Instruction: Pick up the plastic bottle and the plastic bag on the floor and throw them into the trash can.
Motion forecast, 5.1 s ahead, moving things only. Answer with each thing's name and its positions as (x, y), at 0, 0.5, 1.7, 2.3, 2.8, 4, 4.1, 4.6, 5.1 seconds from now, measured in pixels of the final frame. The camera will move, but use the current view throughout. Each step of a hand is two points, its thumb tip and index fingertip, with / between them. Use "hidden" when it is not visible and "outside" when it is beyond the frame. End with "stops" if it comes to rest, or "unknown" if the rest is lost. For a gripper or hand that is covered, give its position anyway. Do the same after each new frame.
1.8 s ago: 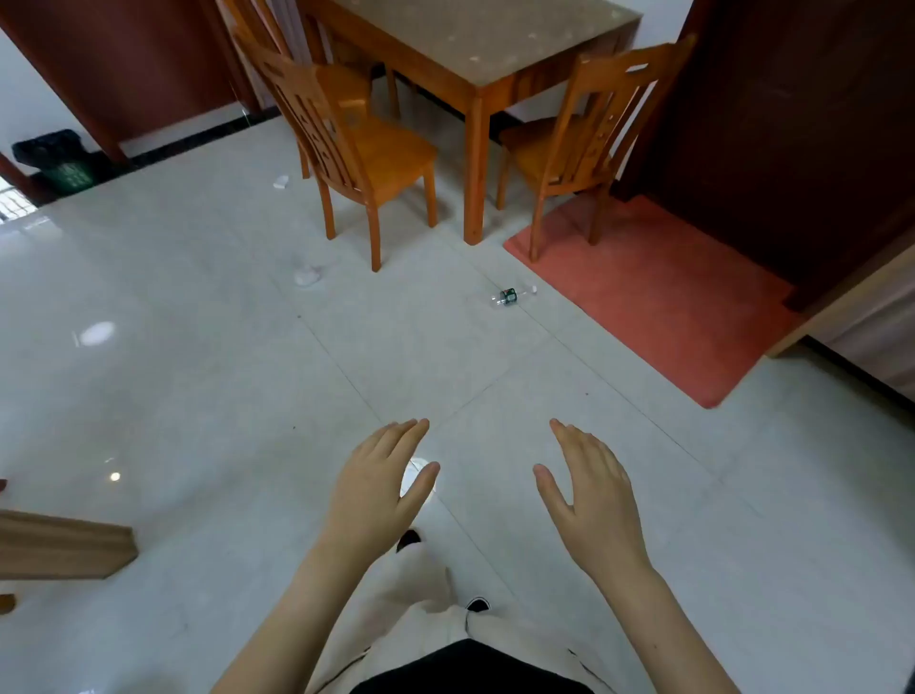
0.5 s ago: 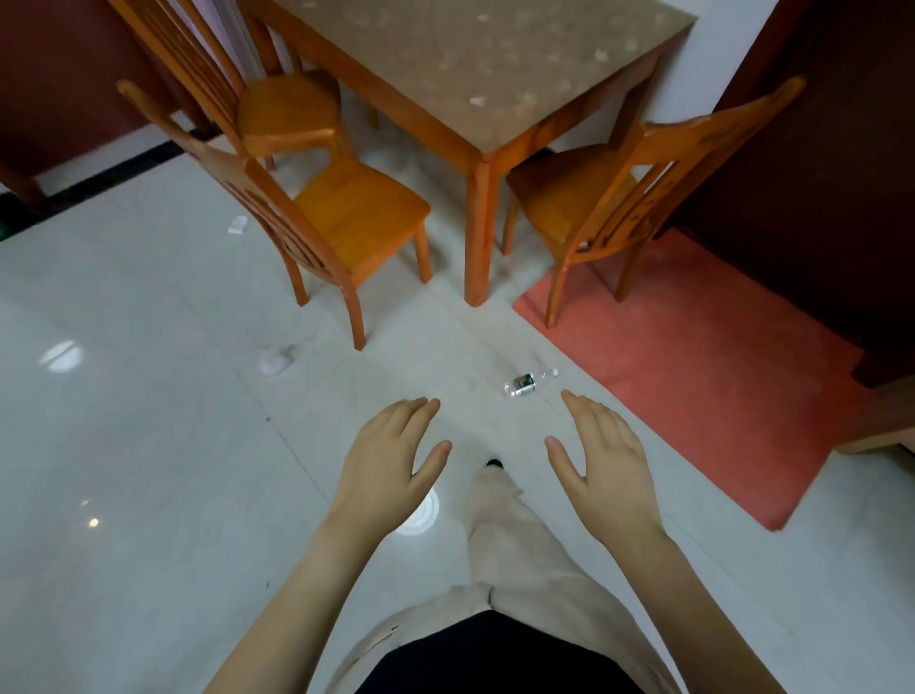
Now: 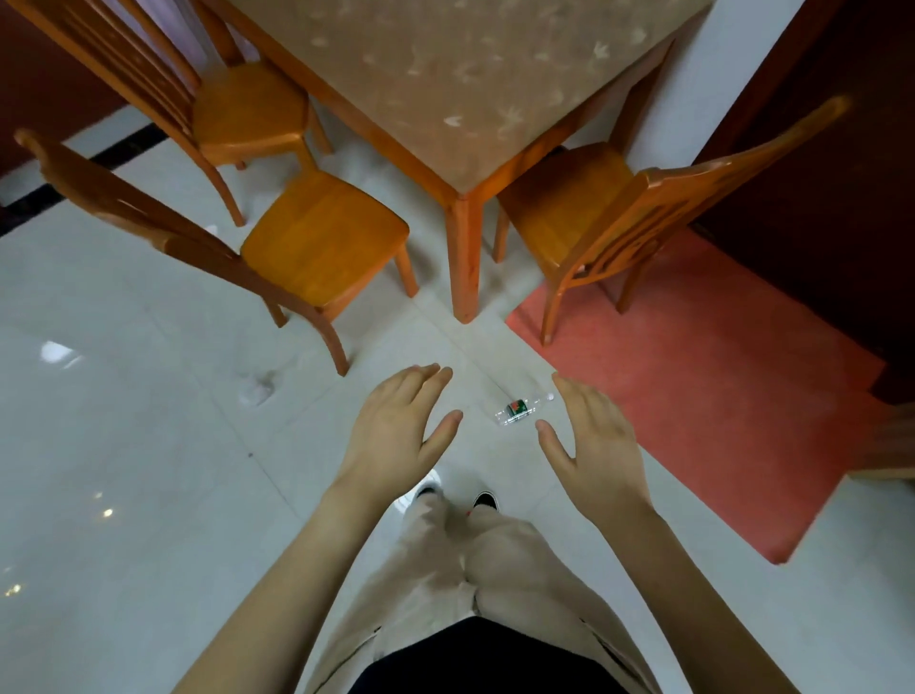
clear plastic bottle with green label: (522, 408) (522, 408) (524, 379) (526, 308) (387, 394) (37, 429) (32, 398) (24, 305) (210, 345)
left hand: (455, 408)/(445, 374) (465, 365)/(462, 348) (467, 392)/(463, 382) (453, 351)/(444, 317) (301, 492)/(283, 452) outside outside outside (157, 380)/(158, 359)
right hand: (544, 417)/(555, 379) (534, 385)/(548, 370) (510, 402)/(530, 392) (515, 368)/(548, 321) (405, 455)/(407, 390) (43, 486)/(55, 431) (36, 453)/(50, 398) (10, 348)/(38, 310) (193, 366)/(215, 350)

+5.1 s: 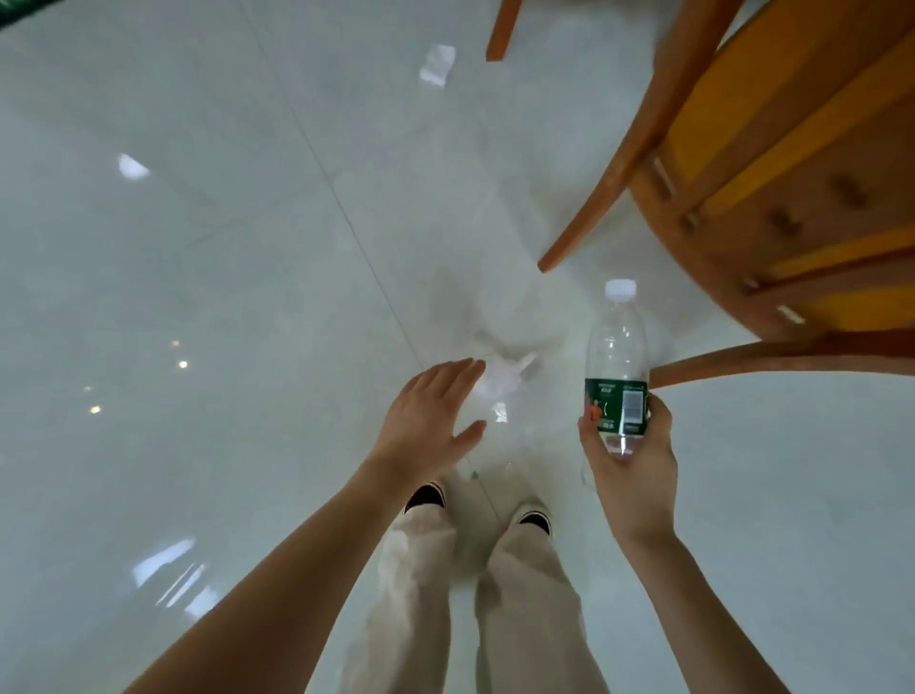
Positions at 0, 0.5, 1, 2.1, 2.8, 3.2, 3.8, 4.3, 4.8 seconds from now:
clear plastic bottle with green label: (618, 372) (560, 373) (546, 362) hidden hidden hidden hidden hidden hidden
left hand: (483, 422)/(480, 363) (508, 394)/(513, 350) (491, 392)/(496, 363) unknown
right hand: (582, 419)/(630, 390) (548, 400)/(575, 384) (534, 386)/(562, 373) unknown

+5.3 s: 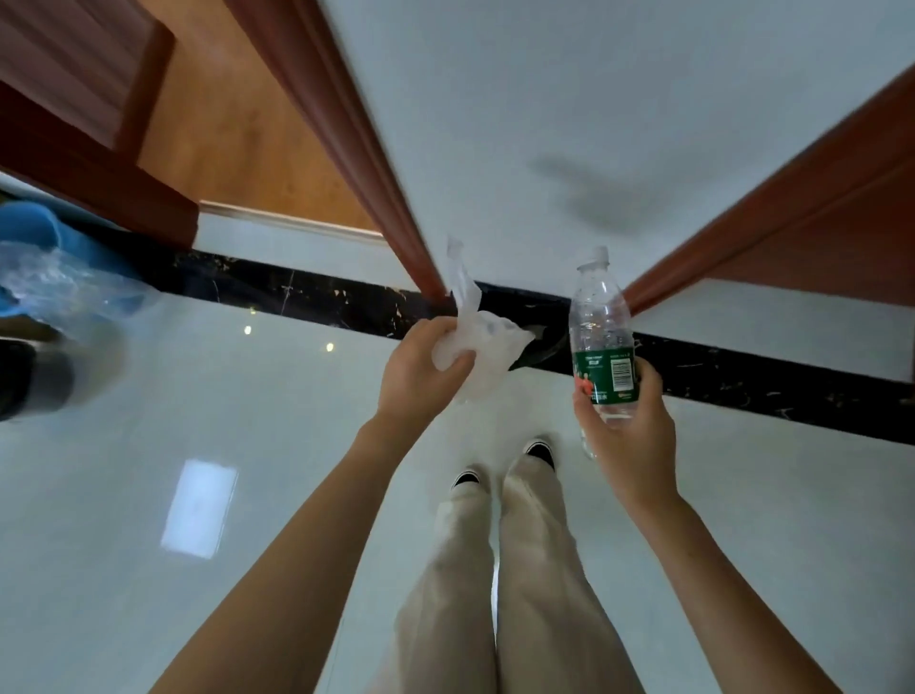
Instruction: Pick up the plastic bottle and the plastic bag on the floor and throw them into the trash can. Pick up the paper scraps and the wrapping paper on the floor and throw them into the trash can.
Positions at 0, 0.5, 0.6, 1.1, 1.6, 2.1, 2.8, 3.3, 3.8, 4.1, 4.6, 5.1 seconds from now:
clear plastic bottle with green label: (602, 341) (552, 333) (550, 335) (549, 330) (516, 325) (504, 315) (504, 319) (504, 319) hidden hidden hidden hidden
crumpled translucent plastic bag: (482, 343) (504, 336) (507, 334) (517, 327) hidden hidden hidden hidden hidden hidden hidden hidden
left hand: (470, 353)/(459, 326) (498, 340)/(491, 328) (501, 337)/(495, 324) (519, 334)/(507, 314) (482, 338)/(465, 311) (481, 340)/(465, 315) (482, 323)/(471, 298) (448, 339)/(436, 275) (513, 660)/(547, 533) outside outside outside
right hand: (576, 390)/(611, 359) (550, 366)/(567, 342) (548, 366)/(566, 343) (551, 363)/(567, 340) (531, 358)/(540, 326) (524, 335)/(526, 300) (533, 320)/(546, 294) (553, 354)/(594, 297) (698, 691)/(803, 612) outside outside outside

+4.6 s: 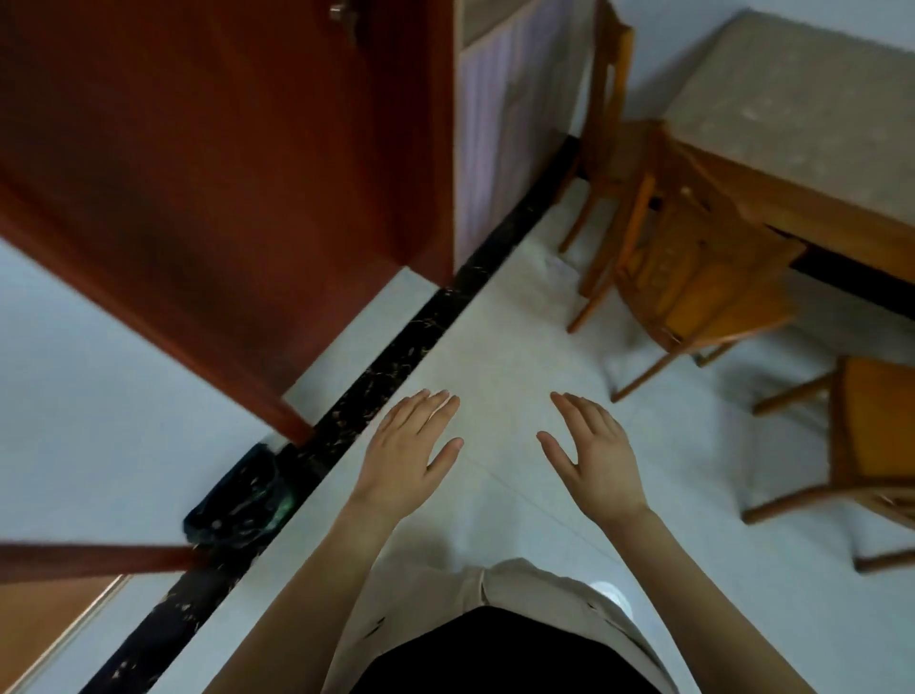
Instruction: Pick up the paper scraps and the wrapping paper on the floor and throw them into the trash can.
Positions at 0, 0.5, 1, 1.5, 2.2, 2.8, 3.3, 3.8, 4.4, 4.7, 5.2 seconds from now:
folded white paper scrap: (589, 417) (589, 417) (589, 417) (589, 417) (589, 417) (582, 401) (610, 286) (656, 198) (571, 174) (578, 143) (599, 145)
left hand: (457, 437)/(453, 401) (613, 383)/(614, 363) (645, 245)/(650, 236) (632, 285)/(630, 279) (552, 381)/(555, 373) (545, 373)/(546, 365) (562, 277)/(559, 269) (591, 216)/(585, 195) (488, 178)/(488, 166) (498, 133)/(503, 124) (552, 118)/(555, 116)
right hand: (543, 429)/(554, 398) (695, 425)/(704, 413) (720, 292)/(733, 291) (694, 316)/(703, 319) (580, 413)/(594, 409) (581, 404)/(583, 400) (613, 289)/(612, 290) (658, 210)/(657, 211) (571, 184)/(572, 179) (575, 148)/(577, 146) (595, 148)/(596, 149)

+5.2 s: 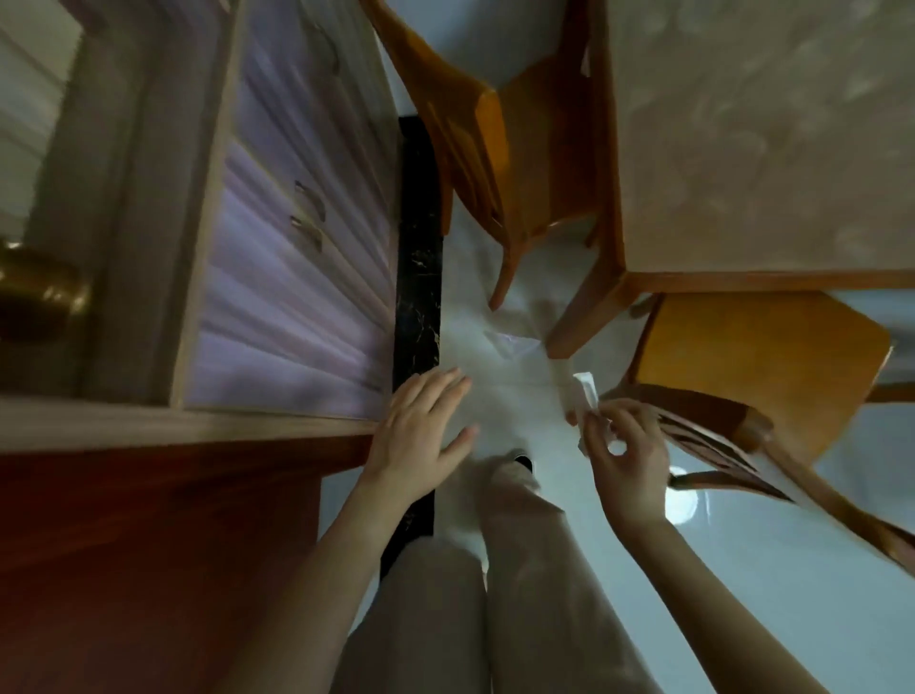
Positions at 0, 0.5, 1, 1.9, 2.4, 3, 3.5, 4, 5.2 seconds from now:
folded white paper scrap: (586, 396) (533, 352) (533, 362) (518, 341) (471, 275) (407, 321) outside outside outside
clear flat wrapper with pink print: (512, 345) (512, 345) (512, 345) (481, 328) (357, 228) (260, 376) outside outside hidden
left hand: (475, 421)/(465, 377) (498, 350)/(500, 330) (505, 362)/(515, 333) (469, 353)/(464, 344) (351, 299)/(337, 281) (296, 445)/(291, 437) outside outside outside
right hand: (588, 419)/(589, 416) (533, 360)/(535, 359) (535, 366)/(536, 364) (520, 347)/(521, 347) (476, 294)/(481, 288) (433, 343)/(428, 331) (321, 689)/(322, 667) outside outside

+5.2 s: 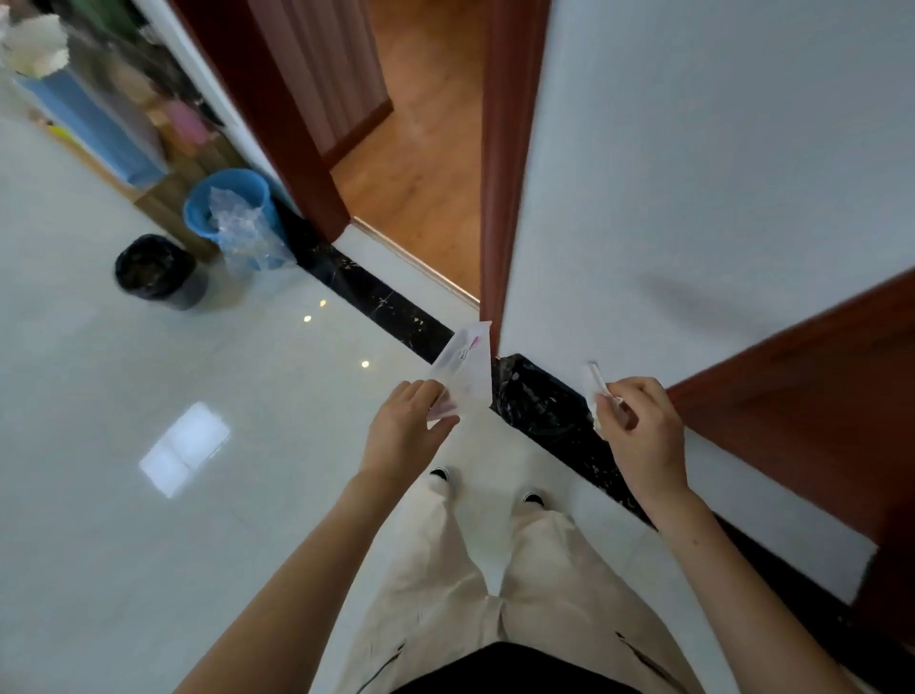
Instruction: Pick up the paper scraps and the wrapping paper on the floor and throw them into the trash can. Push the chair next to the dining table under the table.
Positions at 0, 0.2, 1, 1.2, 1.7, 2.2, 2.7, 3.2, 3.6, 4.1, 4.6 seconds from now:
folded white paper scrap: (596, 386) (578, 399) (561, 415) (560, 415) (554, 409) (539, 404) stops
clear flat wrapper with pink print: (462, 369) (456, 341) (532, 389) (535, 394) (525, 386) (525, 386) (525, 386) (525, 386) hidden hidden hidden
left hand: (447, 421)/(436, 410) (435, 392)/(427, 377) (514, 404)/(512, 396) (515, 407)/(518, 401) (517, 398)/(524, 381) (506, 398)/(508, 382) (515, 373)/(519, 352) (522, 349)/(530, 313) (508, 390)/(532, 350) (544, 434)/(600, 412) outside
right hand: (602, 399)/(604, 396) (586, 409)/(587, 407) (563, 423)/(561, 425) (562, 423)/(562, 424) (557, 416)/(557, 418) (540, 409)/(547, 406) (560, 391)/(573, 385) (599, 385)/(621, 372) (585, 421)/(614, 402) (609, 551)/(670, 555) outside

